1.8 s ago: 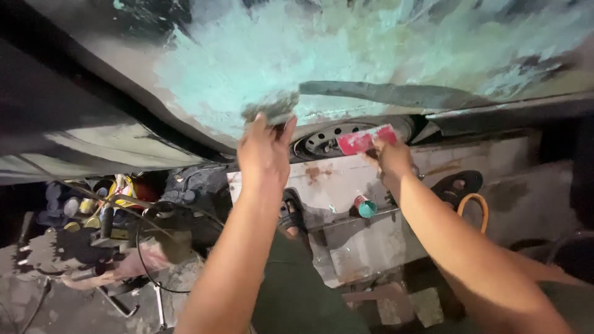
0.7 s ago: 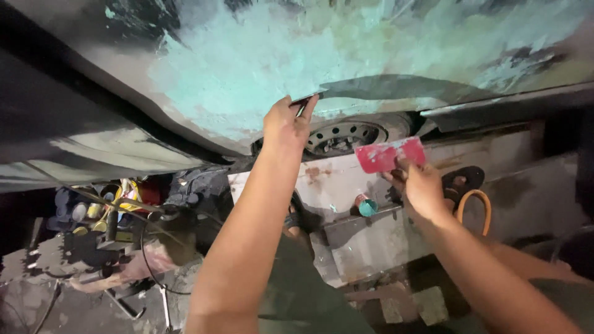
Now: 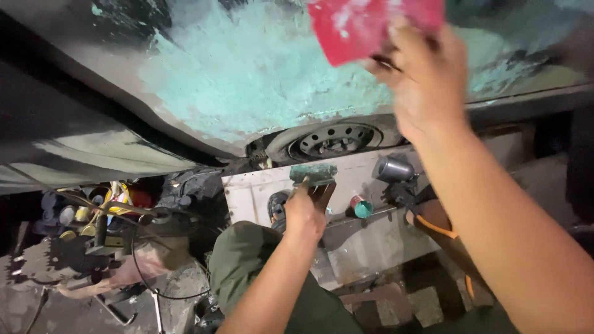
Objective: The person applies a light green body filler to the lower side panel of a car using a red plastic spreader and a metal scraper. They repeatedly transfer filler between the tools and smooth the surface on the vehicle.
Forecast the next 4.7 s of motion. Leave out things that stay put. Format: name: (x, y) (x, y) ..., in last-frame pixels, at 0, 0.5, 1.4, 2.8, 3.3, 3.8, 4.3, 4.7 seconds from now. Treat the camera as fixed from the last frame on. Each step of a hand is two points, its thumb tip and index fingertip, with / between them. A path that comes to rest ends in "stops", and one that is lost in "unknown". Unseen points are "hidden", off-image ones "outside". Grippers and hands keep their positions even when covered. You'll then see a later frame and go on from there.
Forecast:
red plastic spreader: (376, 23) (400, 192) (440, 230) stops
metal scraper: (313, 177) (303, 78) (382, 216) (394, 230) (397, 237) (399, 237) (402, 239) (402, 240)
left hand: (305, 181)/(311, 176) (298, 79)/(306, 83) (365, 233)/(355, 251) (386, 250)/(372, 247) (396, 250)/(380, 261) (396, 253)/(383, 258) (399, 254)/(389, 250) (402, 256)/(389, 259)
right hand: (394, 21)/(395, 16) (414, 194)/(420, 206) (458, 237)/(465, 199) (448, 232)/(439, 227) (450, 233)/(441, 223) (448, 231)/(441, 221) (449, 230)/(441, 221) (451, 230)/(444, 214)

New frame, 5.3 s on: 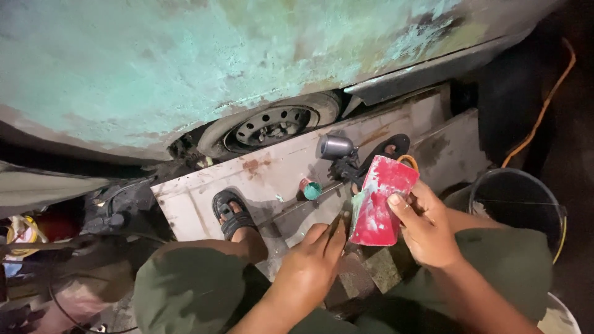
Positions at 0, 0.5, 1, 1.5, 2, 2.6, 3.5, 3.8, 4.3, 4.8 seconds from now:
red plastic spreader: (383, 200) (422, 192) (390, 224) (400, 224) (416, 204) (387, 214) (386, 218) (386, 217) (390, 217) (391, 220)
metal scraper: (348, 219) (352, 230) (355, 238) (353, 242) (334, 225) (335, 216) (351, 227) (353, 230) (356, 233) (358, 234)
left hand: (342, 253)/(344, 220) (335, 228)/(311, 245) (335, 232)/(338, 232) (328, 236)/(314, 252) (324, 241)/(331, 231) (328, 239)/(328, 246) (348, 250)/(336, 255) (353, 251)/(345, 252) (357, 256)/(352, 249) (360, 260)/(354, 254)
right hand: (394, 199)/(386, 179) (436, 197)/(432, 184) (404, 237)/(392, 218) (398, 241)/(404, 223) (434, 210)/(430, 194) (401, 215)/(397, 199) (396, 216)/(390, 200) (397, 212)/(389, 195) (399, 211)/(391, 195) (401, 215)/(395, 197)

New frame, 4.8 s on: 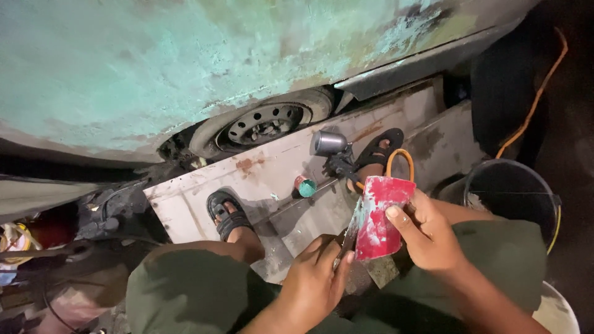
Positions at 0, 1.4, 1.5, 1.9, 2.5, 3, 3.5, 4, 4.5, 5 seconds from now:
red plastic spreader: (383, 217) (421, 222) (435, 217) (393, 224) (405, 213) (395, 213) (413, 217) (419, 203) (394, 207) (389, 241)
metal scraper: (350, 233) (351, 237) (352, 241) (357, 245) (346, 235) (353, 242) (361, 228) (351, 250) (349, 258) (334, 255)
left hand: (352, 259)/(346, 253) (340, 249)/(340, 228) (335, 245)/(325, 251) (333, 239)/(341, 242) (324, 244)/(334, 282) (341, 267)/(356, 232) (329, 257)/(363, 227) (336, 264)/(360, 247) (348, 267)/(353, 262) (329, 260)/(330, 254)
right hand: (393, 211)/(387, 193) (436, 226)/(426, 217) (448, 226)/(436, 214) (410, 250)/(389, 222) (410, 218)/(397, 206) (408, 211)/(402, 205) (425, 213)/(418, 203) (430, 194)/(424, 165) (407, 202)/(398, 173) (399, 239)/(396, 208)

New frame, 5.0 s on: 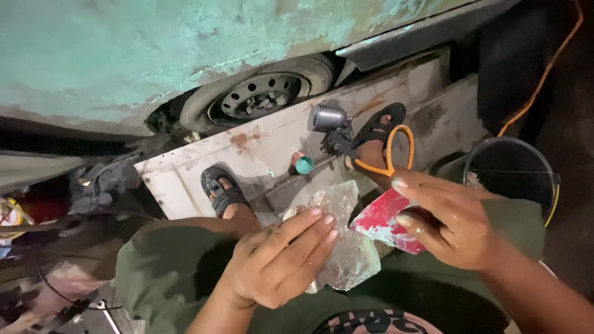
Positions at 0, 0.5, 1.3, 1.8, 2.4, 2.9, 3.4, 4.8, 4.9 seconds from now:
red plastic spreader: (394, 221) (402, 241) (398, 230) (393, 208) (323, 191) (341, 203) (310, 187) (340, 202) (340, 204)
metal scraper: (336, 237) (343, 239) (342, 230) (322, 173) (312, 158) (343, 166) (457, 143) (407, 191) (406, 192)
left hand: (330, 242)/(332, 236) (342, 238)/(343, 237) (341, 238)/(344, 231) (300, 190)/(306, 181) (319, 205)/(317, 183) (341, 221)/(343, 196) (302, 197)/(310, 183) (332, 226)/(326, 242) (333, 226)/(323, 245)
right hand: (403, 219)/(402, 187) (412, 242)/(414, 209) (408, 226)/(407, 195) (409, 210)/(412, 177) (370, 211)/(362, 209) (371, 218)/(360, 191) (446, 172)/(462, 150) (415, 184)/(413, 179) (414, 185)/(413, 182)

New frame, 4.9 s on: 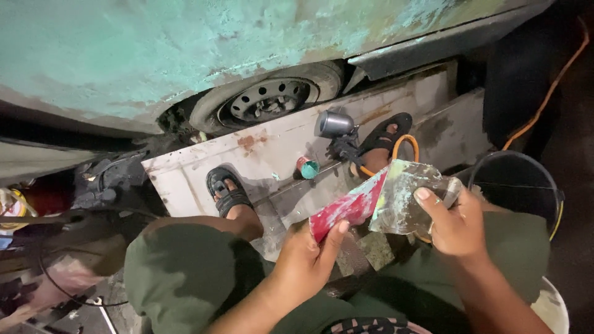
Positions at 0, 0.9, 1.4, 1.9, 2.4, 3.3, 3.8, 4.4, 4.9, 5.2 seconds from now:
red plastic spreader: (350, 206) (353, 212) (352, 209) (354, 209) (355, 205) (364, 198) (358, 208) (354, 218) (357, 216) (354, 220)
metal scraper: (414, 199) (397, 217) (395, 217) (393, 218) (389, 221) (385, 225) (433, 200) (397, 216) (408, 206) (402, 210)
left hand: (343, 227)/(331, 246) (351, 230)/(336, 248) (355, 239)/(337, 236) (358, 236)/(341, 238) (358, 233)/(339, 244) (358, 237)/(353, 239) (353, 231)/(347, 241) (355, 234)/(343, 252) (356, 235)/(337, 250) (358, 243)/(338, 252)
right hand: (423, 192)/(421, 188) (399, 212)/(408, 219) (396, 212)/(393, 205) (393, 212)/(391, 208) (387, 213)/(387, 214) (385, 219)/(388, 214) (442, 193)/(445, 198) (401, 206)/(412, 211) (412, 198)/(415, 203) (401, 203)/(404, 200)

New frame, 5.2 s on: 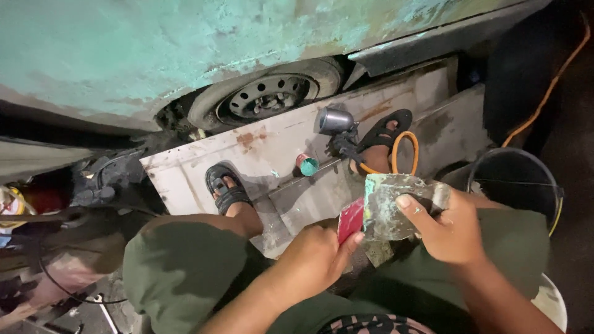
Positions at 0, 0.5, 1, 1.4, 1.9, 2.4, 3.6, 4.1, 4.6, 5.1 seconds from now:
red plastic spreader: (355, 217) (348, 224) (353, 226) (340, 208) (333, 211) (332, 198) (333, 198) (357, 218) (348, 213) (352, 218)
metal scraper: (404, 207) (391, 220) (416, 209) (439, 188) (398, 203) (373, 223) (415, 188) (398, 201) (431, 201) (386, 202)
left hand: (360, 240)/(340, 249) (366, 246)/(332, 260) (357, 242)/(337, 243) (304, 234)/(331, 200) (305, 218)/(328, 197) (305, 212)/(327, 189) (329, 208)/(324, 196) (327, 235)/(352, 207) (331, 206)/(343, 199) (332, 211)/(337, 206)
right hand: (404, 200)/(406, 197) (392, 212)/(408, 221) (420, 204)/(418, 192) (447, 179)/(458, 170) (402, 192)/(420, 188) (375, 223)/(399, 219) (429, 197)/(427, 179) (406, 197)/(409, 189) (441, 207)/(441, 205) (415, 231)/(415, 216)

